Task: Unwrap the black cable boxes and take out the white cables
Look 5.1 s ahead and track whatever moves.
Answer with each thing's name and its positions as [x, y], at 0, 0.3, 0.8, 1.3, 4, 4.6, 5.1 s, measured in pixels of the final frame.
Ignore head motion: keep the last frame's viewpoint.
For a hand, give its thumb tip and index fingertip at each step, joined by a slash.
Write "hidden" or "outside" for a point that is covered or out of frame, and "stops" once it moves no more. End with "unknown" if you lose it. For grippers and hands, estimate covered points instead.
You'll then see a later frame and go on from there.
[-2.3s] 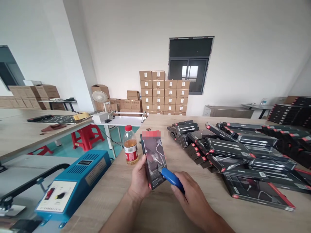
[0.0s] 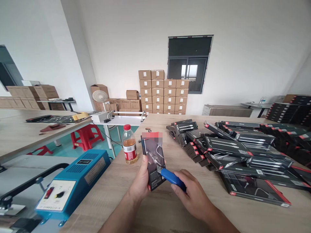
black cable box with red stripe: [155, 161] [155, 161] [165, 172] [162, 166] hidden [164, 161] [155, 157]
blue utility knife: [173, 178] [172, 177] [178, 170] [180, 170] [182, 179] [185, 178] [198, 189]
left hand: [147, 152]/[161, 158] [148, 154]/[163, 160] [157, 156]/[173, 175] [153, 153]/[169, 164] unknown
right hand: [175, 183]/[171, 180] [174, 181]/[170, 175] [179, 174]/[177, 169] [182, 174]/[179, 168] [176, 173]/[177, 179] [178, 175]/[179, 179] [198, 194]/[196, 194]

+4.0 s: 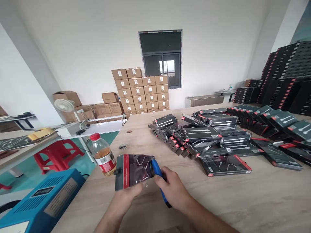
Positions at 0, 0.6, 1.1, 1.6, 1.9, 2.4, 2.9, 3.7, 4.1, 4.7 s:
black cable box with red stripe: hidden [139, 168] [132, 165] [145, 173] [151, 177] [147, 176] [158, 166] [161, 164] stops
blue utility knife: [160, 181] [165, 179] [179, 185] [183, 186] [186, 187] stops
clear plastic wrap: hidden hidden [147, 165] [143, 171] [147, 175] [145, 179] [155, 167] [154, 164] [156, 166] [155, 169]
right hand: [156, 176]/[158, 182] [159, 176]/[161, 181] [180, 189]/[179, 190] [158, 176]/[166, 183] [160, 171]/[168, 185] [162, 166]/[166, 179] [159, 170]/[163, 172] [160, 170]/[163, 171] [161, 169]/[166, 169] [160, 172]/[166, 173]

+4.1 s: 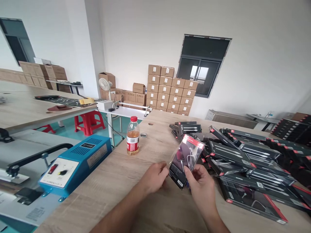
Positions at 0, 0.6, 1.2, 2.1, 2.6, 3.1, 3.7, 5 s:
black cable box with red stripe: [186, 161] [184, 161] [181, 166] [179, 193] hidden hidden [166, 166] [153, 169]
clear plastic wrap: [178, 162] [177, 164] [171, 164] [216, 166] hidden hidden hidden hidden
left hand: [168, 168]/[168, 176] [170, 175]/[171, 179] [172, 163]/[172, 171] [171, 191]/[177, 187] unknown
right hand: [186, 167]/[187, 170] [185, 169]/[187, 172] [186, 166]/[187, 173] [225, 162]/[230, 162] unknown

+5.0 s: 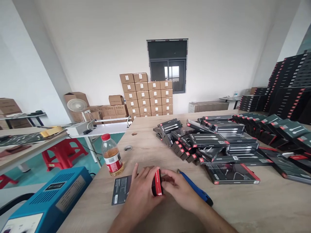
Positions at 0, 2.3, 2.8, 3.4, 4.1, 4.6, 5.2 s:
black cable box with red stripe: [137, 186] [147, 196] [140, 194] [120, 196] [122, 204] [106, 196] [129, 190]
coiled white cable: hidden [165, 177] [163, 173] [155, 181] [163, 168] [164, 168] [168, 166]
left hand: [159, 193]/[162, 171] [168, 197]/[160, 177] [165, 193]/[161, 172] [147, 197]/[149, 171] [149, 201]/[151, 176] [133, 169]/[123, 157] [151, 186]/[151, 159]

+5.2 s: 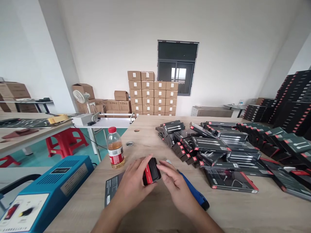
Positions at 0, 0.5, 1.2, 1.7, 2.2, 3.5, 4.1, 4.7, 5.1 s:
black cable box with red stripe: [131, 182] [166, 172] [144, 174] [152, 180] [151, 188] [132, 182] [86, 195] [69, 208] [69, 208]
right hand: [162, 175]/[156, 165] [166, 166]/[162, 171] [160, 180]/[158, 170] [166, 181]/[163, 166] [170, 180]/[173, 173] [171, 172]/[167, 163] [184, 169]/[182, 172] [201, 153]/[201, 141] [200, 150]/[200, 144]

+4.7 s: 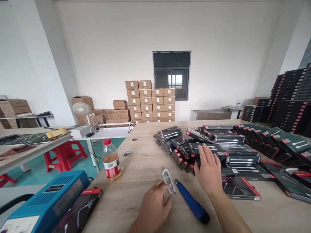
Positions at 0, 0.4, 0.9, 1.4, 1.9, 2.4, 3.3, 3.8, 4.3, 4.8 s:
blue utility knife: [192, 202] [192, 202] [192, 202] [191, 207] [184, 185] [155, 193] [152, 196] [152, 194] [165, 176] [163, 182]
black cable box with red stripe: [207, 150] [208, 152] [140, 184] [149, 185] [139, 182] [135, 181] [134, 180] [135, 179] [148, 203] [142, 179]
left hand: [167, 197]/[172, 189] [170, 192]/[172, 192] [144, 175]/[156, 177] [145, 168]/[146, 175] [145, 183]/[144, 177] [125, 166]/[139, 163] [122, 167]/[137, 159] [123, 166]/[139, 161] [146, 173]/[158, 189] [128, 166]/[148, 166]
right hand: [198, 160]/[197, 147] [196, 157]/[196, 151] [159, 206]/[147, 197] [179, 189]/[183, 189] [181, 180]/[179, 180] [164, 197]/[155, 187] [160, 200]/[152, 190] [160, 198]/[152, 187] [171, 182]/[168, 170] [165, 187]/[162, 177]

